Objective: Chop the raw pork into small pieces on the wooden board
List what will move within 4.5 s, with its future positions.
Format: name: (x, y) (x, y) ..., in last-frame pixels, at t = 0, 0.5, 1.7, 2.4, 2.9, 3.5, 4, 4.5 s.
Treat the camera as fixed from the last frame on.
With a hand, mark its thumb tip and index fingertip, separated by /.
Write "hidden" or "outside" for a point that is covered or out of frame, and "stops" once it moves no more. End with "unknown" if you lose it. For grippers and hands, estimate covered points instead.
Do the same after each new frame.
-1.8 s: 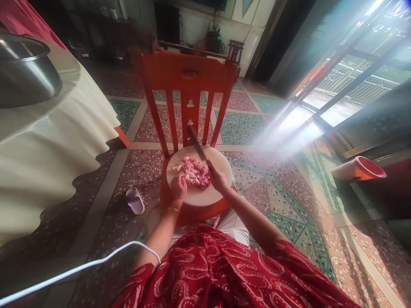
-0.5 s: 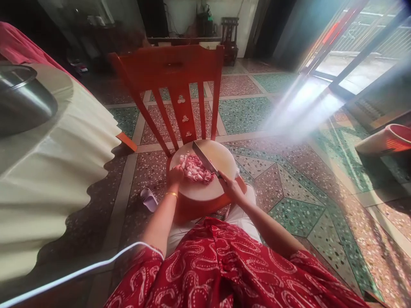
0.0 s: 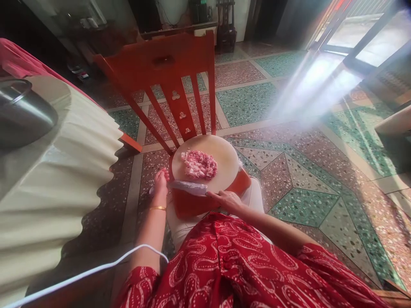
steel cleaver: (191, 188) (203, 153) (198, 150) (202, 160) (205, 155) (198, 130) (203, 147) (211, 152)
left hand: (163, 171)/(166, 169) (174, 178)/(176, 174) (189, 182)/(191, 178) (197, 191)/(198, 187) (195, 189)/(198, 186) (193, 184)/(196, 182) (196, 185)/(196, 187) (196, 185)/(196, 187)
right hand: (218, 201)/(207, 192) (215, 167)/(211, 167) (215, 166)/(211, 156) (215, 170)/(212, 161) (217, 166)/(214, 159) (216, 156)/(214, 152) (217, 159)/(216, 157) (221, 163)/(224, 167)

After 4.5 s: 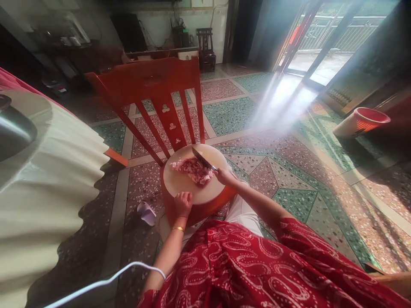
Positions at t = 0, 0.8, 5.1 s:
steel cleaver: (203, 160) (199, 148) hidden
left hand: (190, 194)/(190, 196) (190, 194)/(190, 196) (144, 190)/(146, 192)
right hand: (213, 170)/(216, 173) (213, 165)/(213, 165) unknown

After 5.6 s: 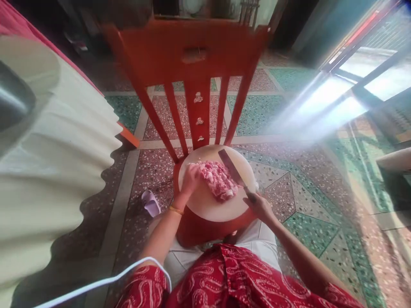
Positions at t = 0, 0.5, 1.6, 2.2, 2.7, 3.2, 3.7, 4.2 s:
steel cleaver: (231, 169) (243, 167) (222, 172) (229, 150) (227, 175) (233, 168) (232, 160) (232, 147)
right hand: (245, 198)/(248, 203) (259, 201)/(257, 203) (239, 193)/(234, 178) (245, 188)/(242, 173) (243, 192)/(238, 178) (247, 189)/(244, 174) (247, 184)/(244, 171) (247, 182)/(246, 166)

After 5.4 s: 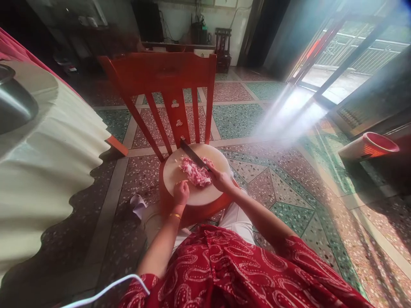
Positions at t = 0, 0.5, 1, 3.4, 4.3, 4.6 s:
steel cleaver: (193, 156) (183, 150) (180, 146) (203, 169) (200, 176) (198, 182)
left hand: (185, 184)/(188, 182) (182, 182)/(185, 181) (178, 187)/(181, 185) (137, 184)/(139, 184) (174, 201)/(178, 198) (174, 200)/(177, 197)
right hand: (210, 174)/(206, 163) (204, 173)/(199, 161) (202, 175)/(197, 162) (213, 189)/(213, 181) (207, 186)/(204, 173) (204, 194)/(203, 181)

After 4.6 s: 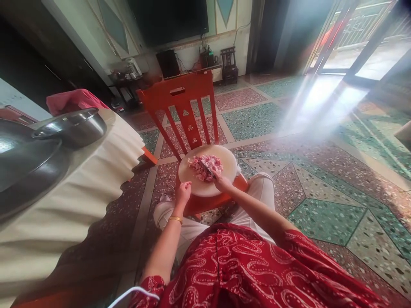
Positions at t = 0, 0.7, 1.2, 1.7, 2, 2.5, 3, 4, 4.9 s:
steel cleaver: (207, 169) (202, 167) (198, 162) (193, 157) (201, 165) (197, 155) (195, 136) (207, 156) (205, 153)
right hand: (212, 178)/(211, 168) (214, 173)/(211, 166) (212, 169)/(209, 164) (210, 167)/(207, 159) (215, 171)/(212, 165) (214, 164)/(211, 158) (215, 157)/(213, 148) (220, 165)/(218, 159) (217, 161)/(215, 157)

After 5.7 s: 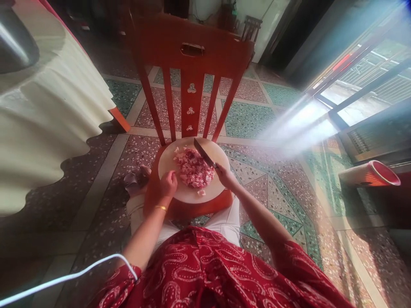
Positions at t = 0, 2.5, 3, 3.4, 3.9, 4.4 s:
steel cleaver: (204, 154) hidden (196, 157) (193, 158) (193, 154) (185, 138)

